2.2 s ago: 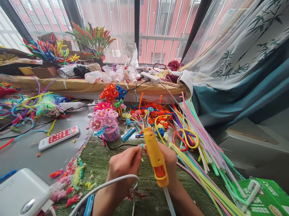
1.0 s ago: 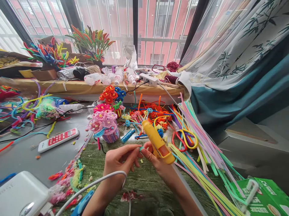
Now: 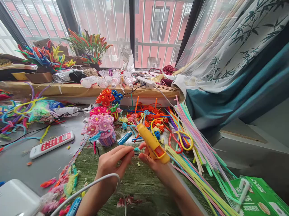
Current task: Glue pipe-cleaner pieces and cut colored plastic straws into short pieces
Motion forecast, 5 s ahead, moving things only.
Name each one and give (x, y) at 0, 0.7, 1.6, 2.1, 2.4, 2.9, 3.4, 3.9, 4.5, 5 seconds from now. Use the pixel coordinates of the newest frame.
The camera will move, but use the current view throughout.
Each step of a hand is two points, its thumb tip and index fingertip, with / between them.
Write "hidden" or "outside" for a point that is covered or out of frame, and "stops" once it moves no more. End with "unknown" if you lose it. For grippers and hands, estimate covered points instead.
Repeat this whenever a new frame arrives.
yellow hot glue gun: (152, 144) (143, 145) (140, 149) (140, 148) (140, 147) (138, 150) (136, 152) stops
small teal pipe-cleaner piece: (137, 149) (133, 147) (129, 147) (124, 145) (132, 150) (125, 148) (127, 151) (124, 151) (128, 150) (118, 145)
left hand: (132, 154)/(136, 154) (128, 153)/(131, 154) (127, 153)/(130, 154) (121, 150)/(123, 152) (129, 154)/(131, 160) (123, 151)/(125, 156) (125, 154)/(126, 161) (123, 153)/(122, 161) (123, 154)/(125, 158) (116, 150)/(118, 155)
right hand: (137, 156)/(140, 152) (133, 165)/(145, 169) (136, 170)/(143, 167) stops

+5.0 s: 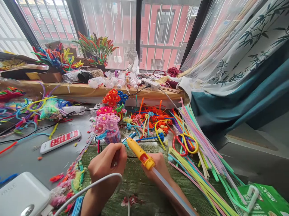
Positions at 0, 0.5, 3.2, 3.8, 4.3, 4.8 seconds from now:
small teal pipe-cleaner piece: (125, 143) (135, 152) (136, 150) (133, 146) (131, 144) (134, 146)
left hand: (123, 148)/(126, 154) (128, 154)/(131, 160) (134, 160)/(139, 155) (135, 157)/(139, 154) (130, 151)/(134, 150) (133, 155)/(137, 156)

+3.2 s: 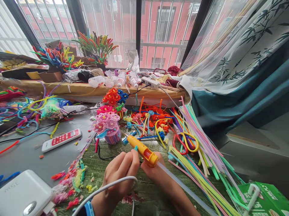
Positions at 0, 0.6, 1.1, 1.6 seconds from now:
small teal pipe-cleaner piece: (136, 148) (133, 144) (131, 143) (134, 145)
left hand: (134, 158)/(139, 153) (135, 155)/(139, 153) (130, 149)/(134, 148) (133, 153)/(137, 154)

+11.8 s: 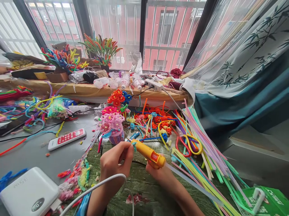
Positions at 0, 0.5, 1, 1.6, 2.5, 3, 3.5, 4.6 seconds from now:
yellow hot glue gun: (150, 155) (149, 158) (149, 161) (150, 165) (144, 161) (148, 144) (159, 156) (135, 155)
left hand: (130, 148)/(132, 153) (129, 147)/(131, 154) (126, 147)/(128, 153) (127, 148)/(128, 156) (74, 175)/(77, 163) unknown

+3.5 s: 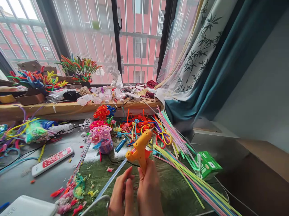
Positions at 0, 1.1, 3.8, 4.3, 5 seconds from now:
yellow hot glue gun: (140, 149) (125, 155) hidden (123, 162) (123, 161)
left hand: (131, 180)/(134, 171) (129, 159)/(127, 167) unknown
right hand: (141, 169)/(140, 162) (144, 184)/(139, 170) (141, 140)/(137, 134) (141, 146)/(134, 144) (146, 142)/(141, 139)

